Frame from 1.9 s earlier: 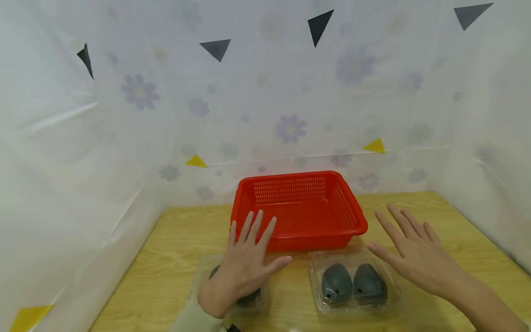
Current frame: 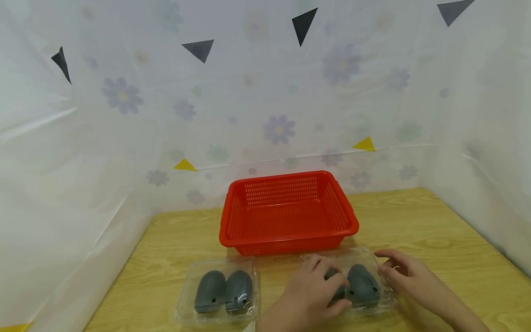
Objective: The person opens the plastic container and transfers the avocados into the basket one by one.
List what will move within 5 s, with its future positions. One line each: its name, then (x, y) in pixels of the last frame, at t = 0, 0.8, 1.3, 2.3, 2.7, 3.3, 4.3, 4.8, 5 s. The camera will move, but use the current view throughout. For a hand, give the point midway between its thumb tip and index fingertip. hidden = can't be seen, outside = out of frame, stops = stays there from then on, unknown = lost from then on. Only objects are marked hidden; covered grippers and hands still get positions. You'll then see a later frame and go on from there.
left hand: (352, 298) (369, 307) (381, 307) (396, 305) (395, 302) (396, 300) (398, 287) (389, 289) (362, 282)
right hand: (378, 258) (394, 289) (398, 303) (395, 305) (398, 308) (400, 308) (403, 310) stops

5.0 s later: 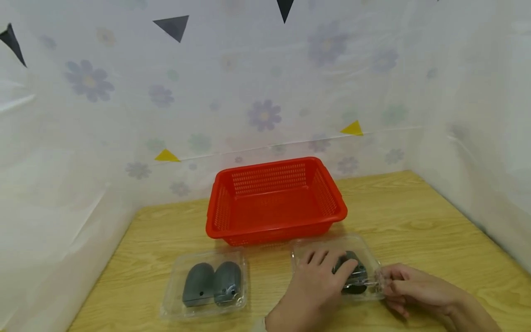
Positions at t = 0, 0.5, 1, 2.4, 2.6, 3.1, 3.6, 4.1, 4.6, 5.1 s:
clear plastic clamshell container: (337, 267) (338, 268) (339, 268) (334, 264) (331, 264) (323, 266) (314, 267) stops
dark green avocado: (352, 274) (352, 274) (352, 274) (352, 274) (341, 277) (341, 291) (334, 296) stops
dark green avocado: (315, 269) (315, 269) (315, 269) (315, 269) (312, 280) (306, 289) (298, 295) stops
left hand: (351, 266) (329, 268) (326, 257) (287, 245) (292, 263) (303, 290) (297, 299) stops
right hand: (392, 291) (392, 292) (392, 293) (366, 252) (367, 253) (359, 261) (351, 269) (349, 268) stops

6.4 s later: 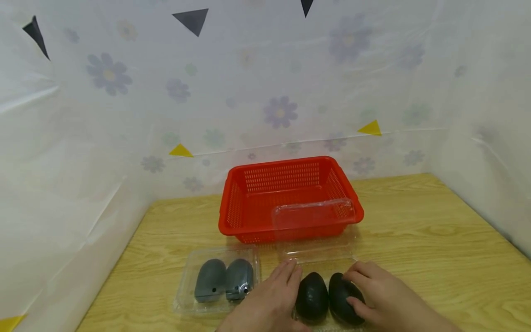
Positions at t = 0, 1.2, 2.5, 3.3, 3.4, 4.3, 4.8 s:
dark green avocado: (346, 299) (340, 296) (356, 261) (348, 224) (348, 222) (342, 194) (340, 174)
right hand: (345, 293) (335, 300) (347, 262) (339, 224) (339, 223) (334, 195) (332, 181)

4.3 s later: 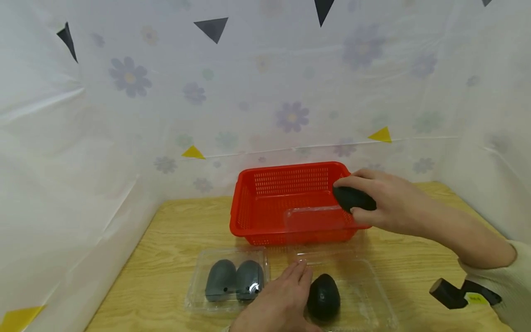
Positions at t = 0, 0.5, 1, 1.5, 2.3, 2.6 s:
dark green avocado: (354, 198) (351, 179) (353, 178) (349, 188) (341, 196) (340, 200)
right hand: (347, 199) (345, 186) (348, 183) (342, 191) (331, 197) (329, 201)

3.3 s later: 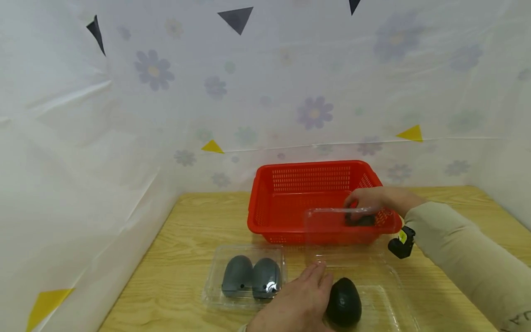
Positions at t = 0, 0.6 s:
right hand: (350, 219) (354, 203)

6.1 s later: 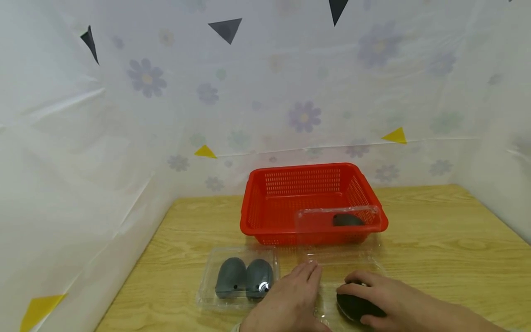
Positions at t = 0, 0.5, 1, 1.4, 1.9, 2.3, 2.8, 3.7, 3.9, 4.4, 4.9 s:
dark green avocado: (359, 304) (359, 303) (367, 286) (372, 276) (377, 259) (383, 241) (379, 223) (366, 188) (361, 183) (354, 179) (350, 182)
right hand: (348, 308) (349, 305) (356, 291) (361, 281) (367, 265) (371, 247) (368, 230) (358, 191) (354, 186) (349, 182) (345, 185)

